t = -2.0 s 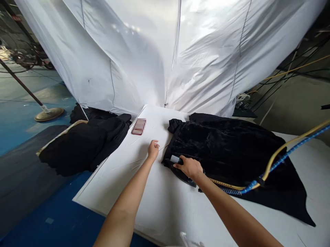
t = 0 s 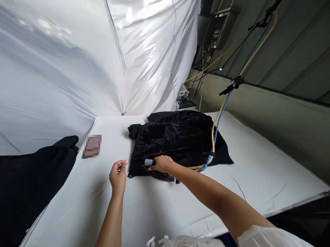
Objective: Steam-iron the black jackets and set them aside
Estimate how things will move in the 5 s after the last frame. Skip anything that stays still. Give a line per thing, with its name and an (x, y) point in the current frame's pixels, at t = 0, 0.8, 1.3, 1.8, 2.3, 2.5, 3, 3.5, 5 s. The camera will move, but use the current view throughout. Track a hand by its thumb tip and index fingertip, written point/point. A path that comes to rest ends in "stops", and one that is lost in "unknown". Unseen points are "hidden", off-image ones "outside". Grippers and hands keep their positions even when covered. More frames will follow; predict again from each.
black steam iron with hoses: (162, 173) (169, 175) (173, 173) (182, 178) (230, 169) (240, 166) (230, 160) (239, 160) (242, 162)
black fleece-lined jacket: (178, 142) (180, 141) (181, 140) (177, 141) (171, 144) stops
left hand: (125, 163)/(125, 161) (129, 170)/(126, 167) (127, 171)/(125, 168) (144, 165)/(146, 161) (175, 161)/(179, 159) (189, 161)/(191, 158) (191, 158)/(185, 150) (202, 154)/(199, 149) (209, 156)/(203, 147)
right hand: (148, 169)/(155, 165) (157, 171)/(163, 166) (160, 166)/(167, 164) (171, 171)/(177, 167) (218, 156)/(224, 157) (230, 155)/(235, 156) (226, 156)/(225, 152) (233, 149)/(234, 151) (236, 148)/(238, 151)

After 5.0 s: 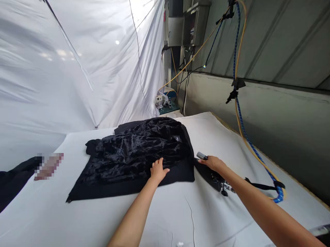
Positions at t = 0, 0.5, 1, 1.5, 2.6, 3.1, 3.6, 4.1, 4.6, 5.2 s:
black steam iron with hoses: (211, 174) (222, 163) stops
black fleece-lined jacket: (139, 156) (134, 151) (134, 151) (133, 152) (143, 139) (142, 148) (138, 158) (139, 157) (141, 155) (142, 157)
left hand: (167, 169)/(163, 158) (138, 176)/(143, 173) (106, 174)/(105, 162) unknown
right hand: (198, 159)/(206, 161) (188, 138)/(194, 133) (160, 136)/(168, 130) (143, 132)/(145, 133) (173, 136)/(174, 135) (180, 153)/(182, 145) (177, 157)/(178, 153) (185, 165)/(186, 157) (189, 170)/(187, 165) (185, 174)/(182, 167)

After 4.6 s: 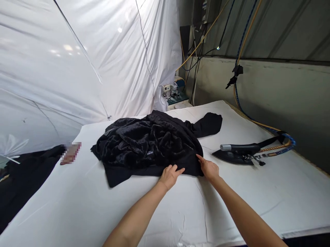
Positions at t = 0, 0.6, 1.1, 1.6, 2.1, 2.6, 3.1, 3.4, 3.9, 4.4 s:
black steam iron with hoses: (236, 154) (236, 154) (236, 154) (237, 158) (197, 169) (197, 167) (189, 169) (181, 168) (169, 168) (162, 170)
left hand: (175, 175)/(184, 169) (186, 172)/(186, 161) unknown
right hand: (200, 160)/(198, 155) (197, 164)/(194, 157) (200, 161)/(200, 151) (224, 150)/(233, 152) (183, 165)/(191, 162) (182, 164)/(191, 161) (174, 167)/(182, 163) (165, 168)/(174, 162) (151, 167)/(162, 162) (141, 168)/(153, 162)

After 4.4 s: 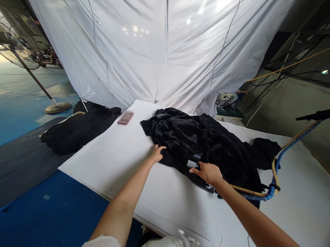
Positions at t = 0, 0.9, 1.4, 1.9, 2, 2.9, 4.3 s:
black steam iron with hoses: (202, 178) (186, 169) (180, 166) (176, 163) (175, 163) (161, 152) (183, 170)
black fleece-lined jacket: (204, 145) (200, 145) (200, 143) (196, 141) (196, 140) (198, 141) (195, 144)
left hand: (161, 155)/(164, 148) (158, 150)/(164, 138) (162, 142)/(156, 129) (156, 144)/(155, 137) (159, 142)/(156, 136) (143, 136)/(142, 131) (158, 148)/(160, 145)
right hand: (191, 167)/(199, 167) (178, 159)/(187, 161) (172, 157)/(181, 159) (170, 154)/(178, 154) (168, 154)/(176, 154) (154, 141)/(163, 144) (175, 158)/(184, 161)

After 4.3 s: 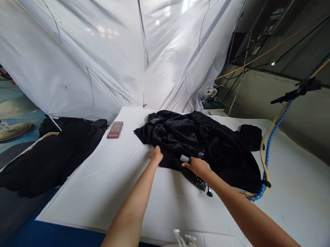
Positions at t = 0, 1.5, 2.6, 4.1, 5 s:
black steam iron with hoses: (195, 174) (199, 174) (197, 174) (182, 172) (202, 174)
left hand: (161, 155)/(161, 152) (160, 156)/(160, 154) (158, 157)/(162, 152) (152, 150)/(157, 149) (160, 157)/(161, 157)
right hand: (183, 163)/(190, 163) (187, 162)/(194, 162) (185, 167)/(191, 164) (170, 161)/(177, 162) (190, 167)/(195, 164)

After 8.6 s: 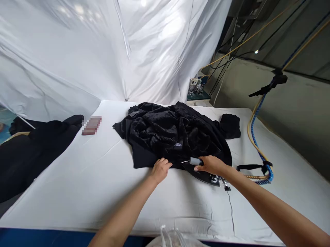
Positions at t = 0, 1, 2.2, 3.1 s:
black steam iron with hoses: (206, 173) (235, 175) (192, 166) (178, 168)
black fleece-lined jacket: (176, 137) (179, 140) hidden (183, 134)
left hand: (168, 166)/(172, 167) (188, 178)/(190, 168) unknown
right hand: (195, 167)/(199, 162) (222, 169)/(223, 162) (180, 162)/(185, 158) (166, 158)/(174, 158)

